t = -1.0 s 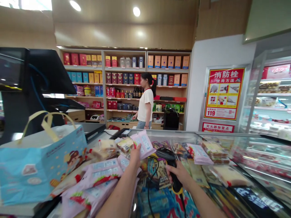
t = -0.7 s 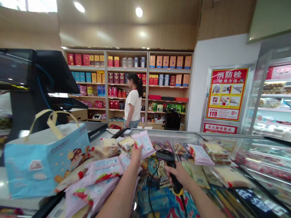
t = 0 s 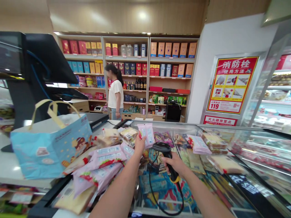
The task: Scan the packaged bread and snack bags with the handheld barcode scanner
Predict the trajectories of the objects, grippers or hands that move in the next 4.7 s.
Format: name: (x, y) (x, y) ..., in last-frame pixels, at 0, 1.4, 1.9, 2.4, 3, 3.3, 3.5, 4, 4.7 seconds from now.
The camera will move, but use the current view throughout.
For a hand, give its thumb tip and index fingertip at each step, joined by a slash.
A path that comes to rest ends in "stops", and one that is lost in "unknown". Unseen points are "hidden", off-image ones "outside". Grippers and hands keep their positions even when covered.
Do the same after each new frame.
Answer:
black and yellow barcode scanner: (167, 158) (216, 153) (223, 155) (201, 154) (164, 151) (166, 154) (168, 151) (166, 151) (164, 154)
pink strawberry snack bag: (146, 134) hidden hidden (200, 139) stops
pink strawberry snack bag: (108, 156) (108, 156) (108, 156) (108, 156) (108, 156) (116, 150) (139, 128) (149, 136) (149, 137)
right hand: (161, 157)/(162, 158) (207, 147)/(209, 151) (214, 148)/(214, 151) (191, 148)/(194, 154) (157, 147)/(161, 152) (159, 150)/(162, 153) (161, 148)/(163, 152) (159, 151)/(161, 152) (157, 154)/(158, 154)

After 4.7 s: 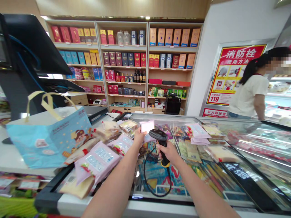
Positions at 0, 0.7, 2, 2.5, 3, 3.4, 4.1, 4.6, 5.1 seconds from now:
black and yellow barcode scanner: (162, 145) (166, 143) (221, 140) (194, 143) (166, 146) (165, 148) (167, 145) (168, 144) (166, 145)
pink strawberry snack bag: (147, 129) (148, 128) (196, 126) (201, 130) stops
pink strawberry snack bag: (99, 159) (99, 159) (99, 159) (99, 159) (99, 159) (108, 166) (122, 149) (145, 123) (146, 123)
left hand: (148, 132)/(146, 128) (149, 129)/(147, 127) (193, 123)/(190, 121) (163, 134)/(158, 127) (94, 159)/(86, 166) (107, 165)/(99, 148) (118, 147)/(116, 142) (143, 124)/(142, 121) (145, 123)/(143, 120)
right hand: (155, 145)/(157, 145) (160, 140)/(161, 142) (214, 135)/(215, 139) (187, 138)/(190, 143) (159, 142)/(163, 148) (158, 145)/(162, 150) (160, 141)/(164, 147) (161, 143)/(164, 145) (159, 145)/(162, 147)

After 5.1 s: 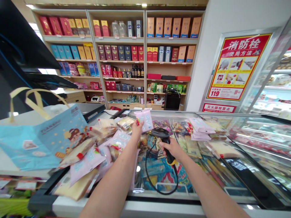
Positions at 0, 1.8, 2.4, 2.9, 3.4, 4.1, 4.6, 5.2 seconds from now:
black and yellow barcode scanner: (165, 143) (214, 140) (183, 141) (164, 144) (164, 146) (162, 137) (160, 143) (160, 144)
pink strawberry snack bag: (145, 120) (181, 129) (182, 132) stops
pink strawberry snack bag: (120, 140) (120, 140) (120, 140) (120, 140) (129, 131) (138, 120) stops
left hand: (144, 120)/(141, 116) (176, 130)/(173, 126) (139, 139)/(141, 134) (121, 140)/(120, 137) unknown
right hand: (158, 143)/(161, 144) (205, 135)/(207, 138) (175, 138)/(178, 141) (157, 141)/(160, 144) (157, 145)/(159, 146) (156, 138)/(157, 138) (154, 143)/(155, 143) (153, 145)/(156, 148)

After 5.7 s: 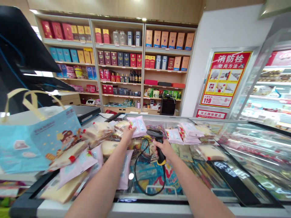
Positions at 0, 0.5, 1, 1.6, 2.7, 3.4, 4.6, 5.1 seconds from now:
black and yellow barcode scanner: (159, 144) (191, 142) (197, 145) (180, 145) (163, 148) (149, 146) (148, 148) (185, 138)
pink strawberry snack bag: (137, 126) (172, 129) (175, 130) (174, 132) (174, 132) (174, 132) (174, 132) hidden
pink strawberry snack bag: (125, 170) (125, 170) (125, 170) (125, 170) (129, 161) (129, 127) (129, 128) (156, 129)
left hand: (137, 127)/(136, 125) (171, 128)/(168, 127) (172, 131)/(167, 130) (136, 144)/(132, 142) (125, 151)/(123, 154) (128, 128)/(128, 128) (128, 128)/(128, 129) unknown
right hand: (152, 142)/(154, 144) (184, 138)/(186, 141) (190, 140)/(191, 142) (172, 143)/(175, 145) (155, 145)/(159, 149) (142, 148)/(145, 148) (142, 148)/(145, 148) (177, 136)/(179, 137)

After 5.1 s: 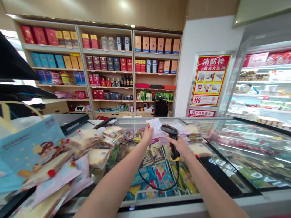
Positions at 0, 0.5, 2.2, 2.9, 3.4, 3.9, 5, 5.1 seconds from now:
black and yellow barcode scanner: (173, 139) (186, 140) (141, 152) (144, 145) (141, 147) (139, 149) stops
pink strawberry snack bag: (145, 133) (167, 131) (164, 134) stops
pink strawberry snack bag: (55, 182) (55, 182) hidden (116, 135) (128, 135) hidden (122, 141) (118, 141)
right hand: (165, 138)/(168, 139) (178, 137)/(180, 138) (133, 152)/(138, 154) (136, 145)/(140, 149) (133, 148)/(136, 148) (132, 150)/(135, 150) (132, 150)/(135, 152) (132, 151)/(136, 153)

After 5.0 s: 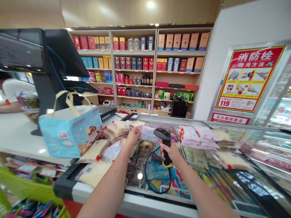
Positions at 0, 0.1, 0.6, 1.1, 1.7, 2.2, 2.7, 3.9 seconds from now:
black and yellow barcode scanner: (165, 144) (165, 143) (165, 144) (165, 145) (162, 148) (169, 142) (223, 140) (166, 144)
pink strawberry snack bag: (148, 134) (145, 133) (147, 131) (144, 129) (142, 126) (156, 127) (194, 128) (190, 131)
left hand: (140, 133)/(139, 133) (135, 126)/(136, 127) (149, 132)/(147, 126) unknown
right hand: (159, 143)/(160, 146) (159, 144)/(161, 147) (159, 144)/(162, 147) (159, 144)/(160, 145) (156, 148)/(158, 149) (163, 139)/(166, 144) (212, 136)/(215, 139) (160, 141)/(163, 143)

